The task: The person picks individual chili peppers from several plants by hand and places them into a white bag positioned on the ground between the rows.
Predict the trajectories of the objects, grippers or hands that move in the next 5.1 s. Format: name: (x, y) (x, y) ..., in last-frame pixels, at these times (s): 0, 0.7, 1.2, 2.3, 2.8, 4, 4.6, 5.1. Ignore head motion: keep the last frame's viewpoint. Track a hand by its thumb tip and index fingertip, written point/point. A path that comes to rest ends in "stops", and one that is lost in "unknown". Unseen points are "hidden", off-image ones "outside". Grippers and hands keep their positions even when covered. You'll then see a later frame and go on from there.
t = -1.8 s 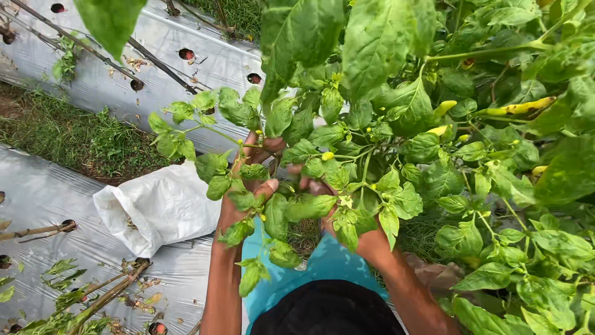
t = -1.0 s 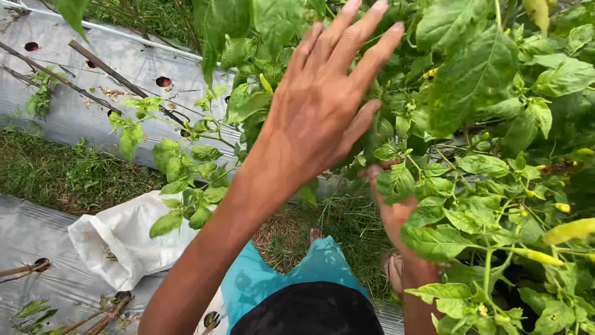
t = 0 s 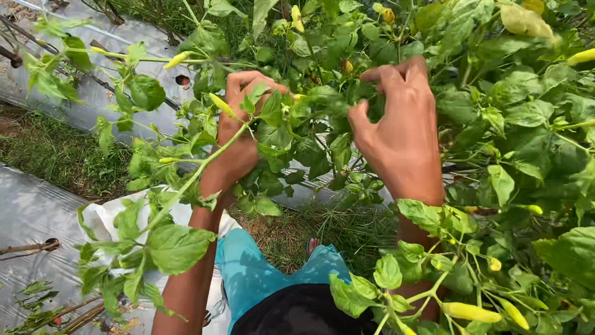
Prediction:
handful of yellow-green chili peppers: hidden hidden (382, 77) hidden hidden (385, 120) (334, 115) (329, 96)
left hand: (278, 112)/(288, 99) (290, 121)/(283, 139) (287, 132)/(287, 142) (291, 141)/(297, 148) (306, 137)/(302, 143) (302, 176)/(311, 174) (298, 174)/(303, 175) (309, 180)/(310, 174)
right hand: (362, 107)/(366, 88) (349, 97)/(360, 97) (360, 78)/(357, 77) (332, 149)/(345, 147) (318, 139)/(336, 132) (379, 117)/(362, 134) (333, 87)/(307, 111) (325, 65)/(323, 92)

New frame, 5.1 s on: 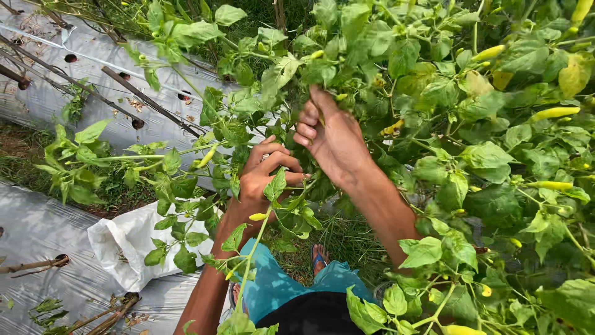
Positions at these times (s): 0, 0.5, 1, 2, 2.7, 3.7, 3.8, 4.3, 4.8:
handful of yellow-green chili peppers: (319, 118) hidden hidden hidden (406, 121) hidden hidden (279, 230) (169, 229)
left hand: (305, 192)/(305, 186) (295, 174)/(296, 174) (305, 165)/(310, 158) (322, 142)/(323, 143) (273, 135)/(273, 122) (138, 258)/(153, 246) (171, 272)/(182, 266) (260, 289)/(259, 288) (228, 293)/(237, 287)
right hand: (315, 93)/(314, 116) (316, 130)/(296, 135) (399, 129)/(408, 120) (423, 128)/(405, 123) (365, 132)/(372, 141) (316, 214)/(322, 229) (305, 242)/(307, 256) (263, 226)/(264, 236) (161, 225)/(158, 230)

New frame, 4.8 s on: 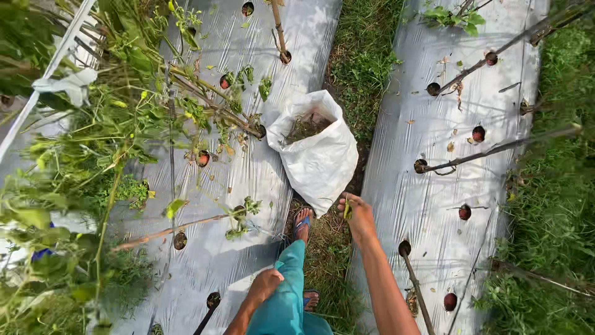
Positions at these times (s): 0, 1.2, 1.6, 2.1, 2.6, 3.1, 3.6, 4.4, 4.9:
white plastic sack with green logo: (314, 149) (314, 149) (314, 149) (314, 149) (314, 149) (312, 139) (320, 160) (356, 114) (395, 47)
left hand: (284, 277)/(290, 282) (262, 221)/(270, 221) (267, 248)/(258, 238) (278, 212)/(285, 216) (287, 168)/(290, 172) (300, 139)/(295, 157) (314, 173)/(313, 184) (350, 86)/(341, 94) (380, 25)/(378, 35)
right hand: (352, 201)/(344, 195) (193, 113)/(201, 109) (215, 117)/(216, 121) (258, 120)/(253, 118) (307, 113)/(304, 112) (317, 135)/(316, 130) (344, 174)/(350, 175) (402, 112)/(400, 120) (425, 64)/(422, 71)

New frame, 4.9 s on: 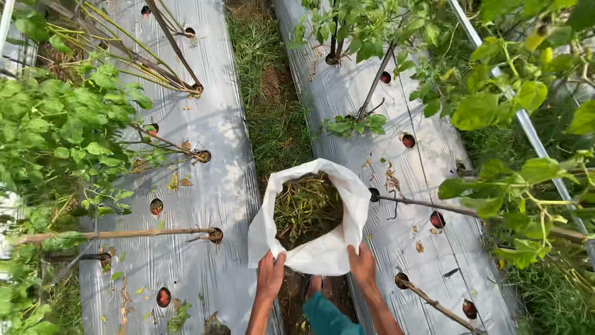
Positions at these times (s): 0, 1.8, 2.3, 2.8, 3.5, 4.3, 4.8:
white plastic sack with green logo: (311, 219) (281, 113) (263, 117) (260, 133) (281, 110) (299, 114) (299, 114)
left hand: (283, 262)/(287, 264) (267, 102)/(268, 109) (267, 127)/(263, 134) (267, 134)/(265, 139) (286, 118)/(282, 127) (284, 116)/(289, 124) outside
right hand: (351, 254)/(351, 253) (321, 95)/(322, 89) (280, 92)/(285, 84) (269, 96)/(264, 93) (308, 75)/(309, 69) (325, 148)/(326, 145) (352, 165)/(354, 159)

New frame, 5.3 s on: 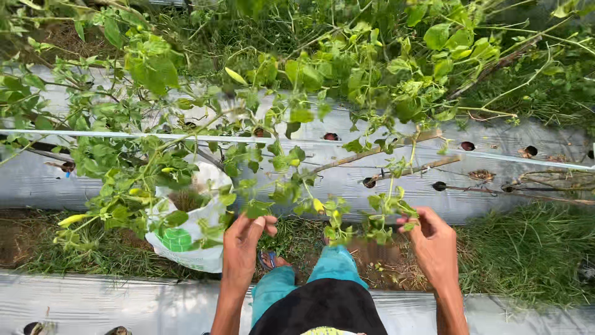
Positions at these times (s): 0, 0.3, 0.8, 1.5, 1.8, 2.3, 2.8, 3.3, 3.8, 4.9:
left hand: (260, 224)/(274, 229) (281, 208)/(295, 189) (313, 208)/(313, 203) (319, 192)/(298, 180) (311, 192)/(301, 176) (306, 196)/(294, 190) (310, 207)/(294, 188) (306, 216)/(301, 189) (258, 218)/(278, 191) (270, 240)/(271, 202)
right hand: (411, 223)/(401, 221) (340, 232)/(347, 182) (350, 197)/(347, 197) (343, 191)/(336, 192) (334, 194)/(327, 191) (442, 169)/(426, 155) (392, 139)/(375, 156) (294, 131)/(296, 124) (290, 129)/(297, 133) (327, 205)/(327, 223)

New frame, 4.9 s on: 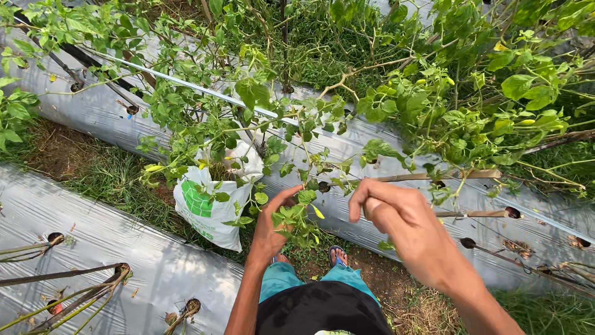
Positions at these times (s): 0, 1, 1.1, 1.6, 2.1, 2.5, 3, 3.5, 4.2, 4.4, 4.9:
small bunch of green chili peppers: hidden hidden hidden (325, 238) (327, 254) (339, 257) (356, 261) hidden hidden hidden hidden
left hand: (291, 227)/(303, 192) (203, 179)/(214, 158) (212, 179)/(225, 160) (274, 224)/(288, 221) (268, 230)/(296, 221) (299, 240)/(315, 237) (231, 211)/(236, 202) (225, 249)/(212, 231) (199, 273)/(206, 267) (191, 250)/(195, 244) (170, 178)/(175, 161)
right hand: (364, 204)/(358, 222) (352, 218)/(335, 219) (362, 226)/(357, 227) (290, 242)/(305, 249) (309, 251)/(318, 259) (324, 253)/(318, 258) (348, 252)/(333, 250) (325, 233)/(318, 229) (211, 171)/(216, 161) (189, 170)/(182, 166) (163, 179)/(168, 179)

